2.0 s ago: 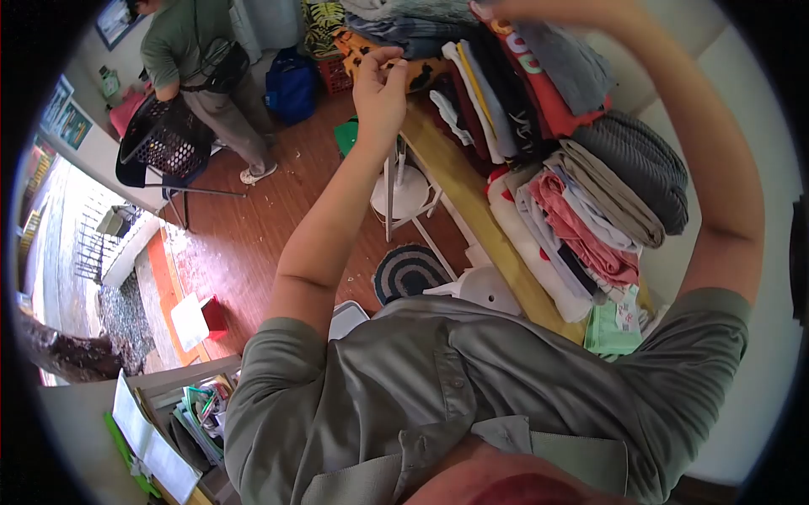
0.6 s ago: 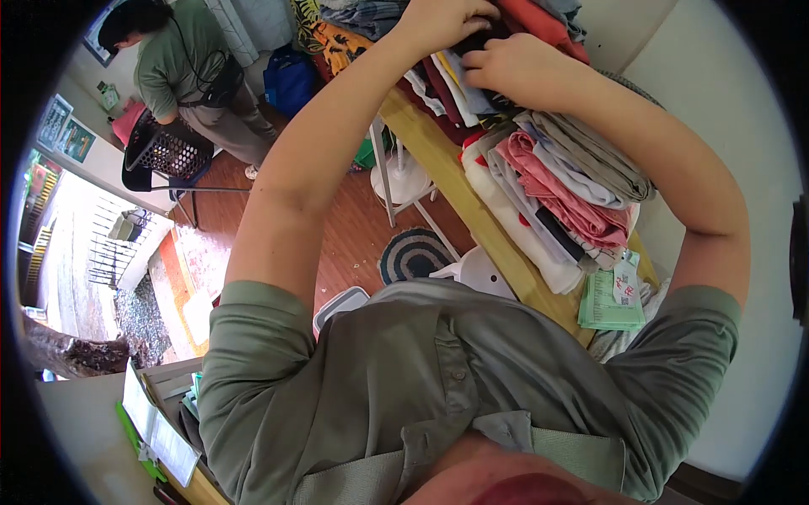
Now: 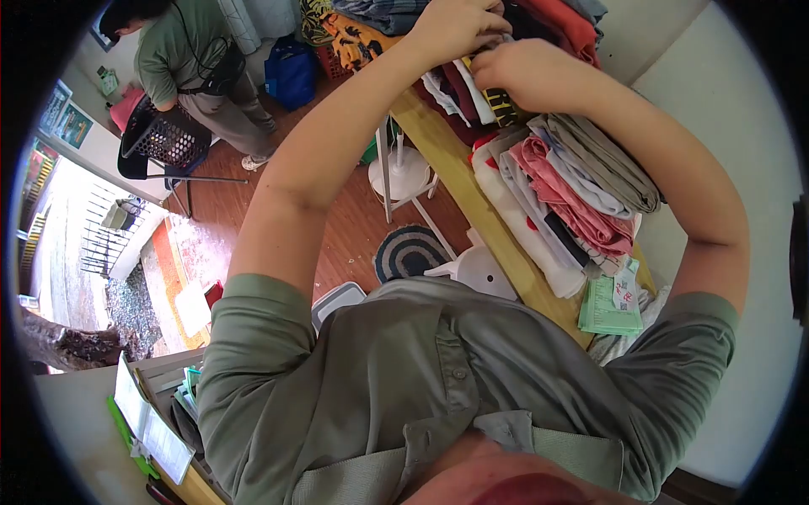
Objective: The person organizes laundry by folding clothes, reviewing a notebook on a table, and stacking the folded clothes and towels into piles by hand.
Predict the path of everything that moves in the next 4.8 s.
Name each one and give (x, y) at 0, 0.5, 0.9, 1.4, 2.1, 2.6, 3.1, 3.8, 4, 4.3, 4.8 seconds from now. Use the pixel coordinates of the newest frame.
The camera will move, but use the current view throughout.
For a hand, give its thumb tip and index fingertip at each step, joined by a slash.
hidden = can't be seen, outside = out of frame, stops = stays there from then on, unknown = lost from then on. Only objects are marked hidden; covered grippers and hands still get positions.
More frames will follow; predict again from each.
stack of folded red, black and yellow shirts: (499, 63) (503, 59) (504, 58) (504, 52) (503, 55) (501, 54) (474, 70) (484, 80) stops
stack of folded khaki, pink and white clothes: (571, 189) (571, 189) (571, 189) (571, 189) (571, 189) (571, 189) (571, 189) (571, 189) (584, 189) (585, 179) (591, 209)
left hand: (495, 40)/(498, 31) (463, 66)/(474, 55) (477, 55)/(478, 48) (446, 71)/(447, 49) (460, 59)/(468, 47) (442, 90)/(448, 80) (458, 114)/(456, 102) (419, 301)/(424, 279) (423, 317)/(428, 294) (546, 272)/(555, 242) (601, 177)/(602, 159)
right hand: (513, 84)/(498, 83) (532, 74)/(523, 72) (485, 103)/(468, 99) (521, 75)/(520, 74) (484, 108)/(479, 109) (495, 94)/(495, 95) (510, 103)/(499, 97) (653, 161)/(656, 130) (647, 176)/(649, 145) (643, 151)/(640, 139) (638, 246)/(653, 190)

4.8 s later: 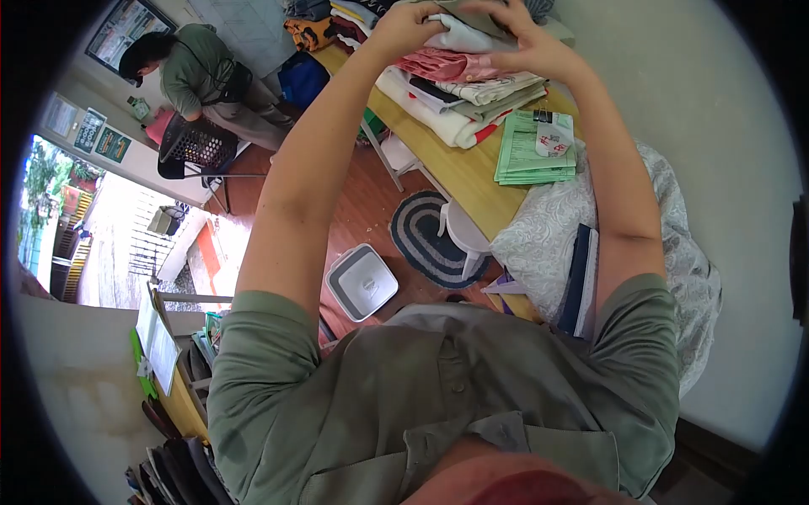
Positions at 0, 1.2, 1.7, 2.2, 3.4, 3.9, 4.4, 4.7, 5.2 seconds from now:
stack of folded khaki, pink and white clothes: (461, 66) (459, 64) (468, 69) (462, 64) (449, 79) stops
tall stack of folded clothes with cream and floral top: (177, 477) (177, 477) (177, 477) (177, 477) (177, 477) (177, 477) (177, 477) (177, 477) outside
left hand: (440, 31)/(446, 23) (438, 96)/(449, 78) (458, 100)/(473, 76) (429, 53)/(440, 36) unknown
right hand: (483, 57)/(468, 9) (479, 53)/(472, 35) (476, 53)/(474, 36) (482, 47)/(476, 30) unknown

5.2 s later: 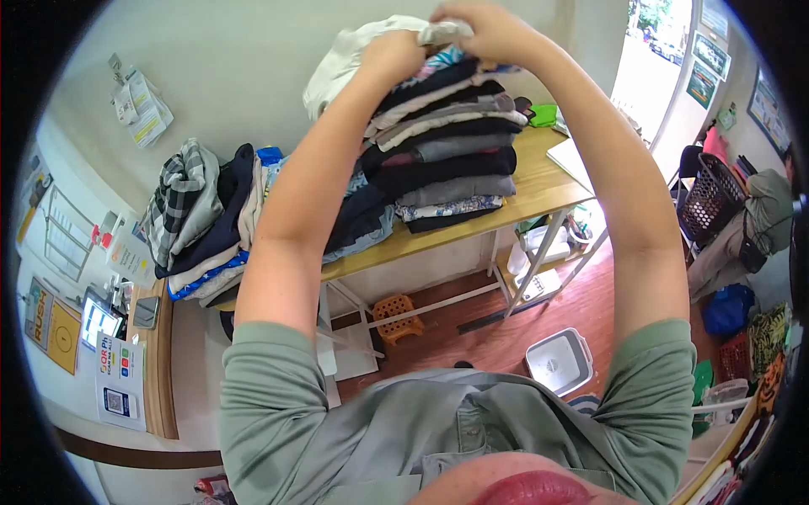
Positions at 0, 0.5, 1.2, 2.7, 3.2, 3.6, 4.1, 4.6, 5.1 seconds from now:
tall stack of folded clothes with cream and floral top: (432, 126) (422, 110) (427, 97) (436, 97) (440, 103) (437, 104) (434, 115) stops
left hand: (425, 48)/(409, 47) (361, 6)/(363, 27) (396, 9)/(410, 28) (425, 41)/(411, 41) (429, 55)/(413, 52) (419, 52)/(413, 46) (425, 82)/(414, 56) (411, 58)/(417, 43) (413, 63)/(411, 45)
right hand: (456, 35)/(441, 24) (470, 66)/(461, 59) (458, 68)/(443, 43) (462, 39)/(461, 36) (476, 58)/(474, 47) (475, 47)/(472, 35) (463, 71)/(465, 62) (479, 80)/(476, 73) (491, 91)/(483, 78)

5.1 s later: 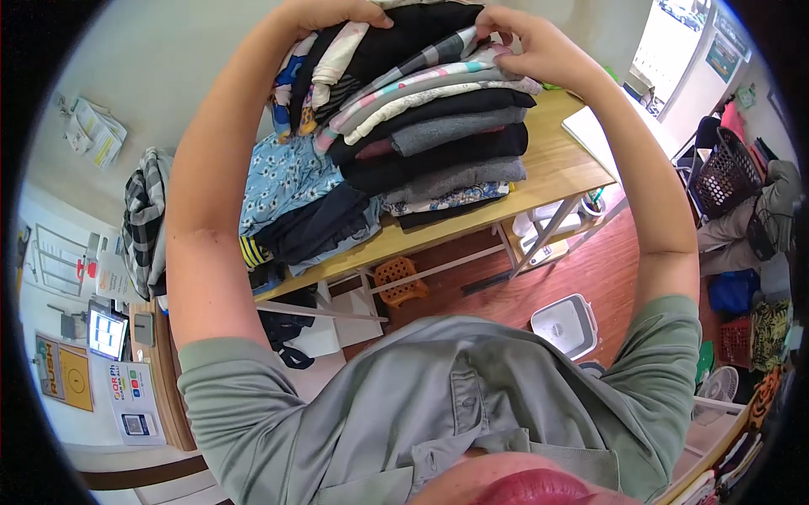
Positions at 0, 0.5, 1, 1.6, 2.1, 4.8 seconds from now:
right hand: (497, 56)/(486, 40) (506, 68)/(501, 54) (502, 92)/(492, 59) (480, 114)/(475, 106) (485, 136)/(488, 118) (456, 207)/(459, 199)

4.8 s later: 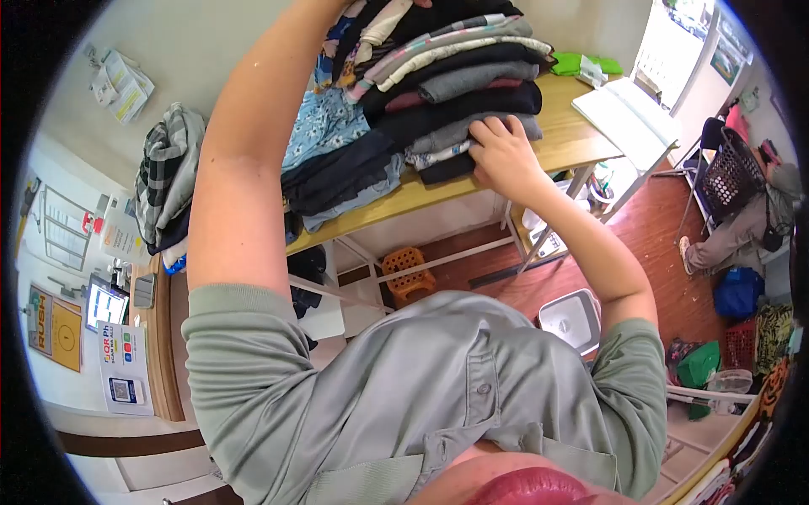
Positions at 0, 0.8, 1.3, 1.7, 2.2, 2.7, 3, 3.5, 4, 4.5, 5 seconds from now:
tall stack of folded clothes with cream and floral top: (442, 76) (434, 70) (435, 78) (403, 54) stops
small stack of dark clothes with light blue floral top: (335, 158) (335, 158) (335, 158) (333, 155) (332, 153) (306, 170) (321, 169) (292, 173) stops
stack of folded clothes with plaid top: (168, 179) (168, 179) (168, 179) (168, 179) (168, 179) (168, 179) (168, 179) (168, 179) (192, 210) stops
left hand: (422, 5)/outside outside (452, 15)/outside unknown
right hand: (476, 162)/(478, 154) (454, 44)/(427, 21) (440, 71)/(439, 59) unknown

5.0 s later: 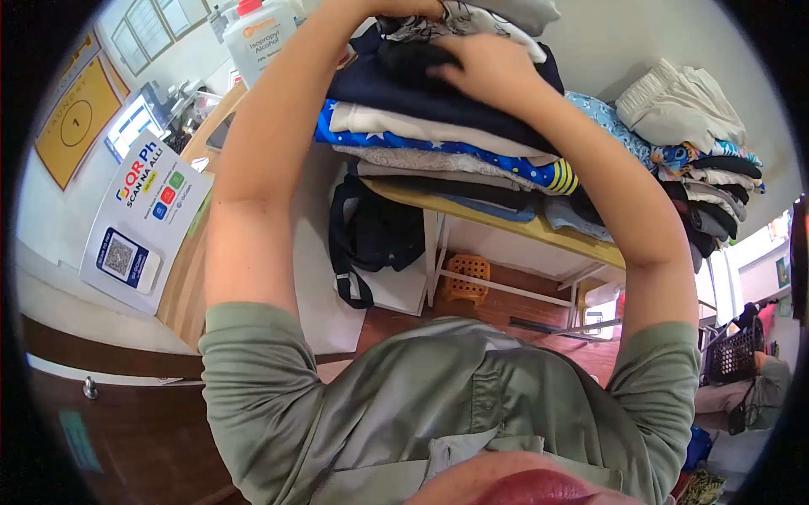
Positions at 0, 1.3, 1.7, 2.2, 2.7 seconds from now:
stack of folded clothes with plaid top: (442, 101) (460, 120) (469, 119) (459, 119) (465, 127)
left hand: (443, 13)/outside (522, 163)/(540, 144) (515, 82)/(520, 68) (501, 177)/(511, 167) (493, 144)/(497, 134)
right hand: (431, 66)/(437, 44) (529, 67)/(534, 62) (520, 157)/(522, 138) (527, 118)/(536, 119) (513, 192)/(522, 182)

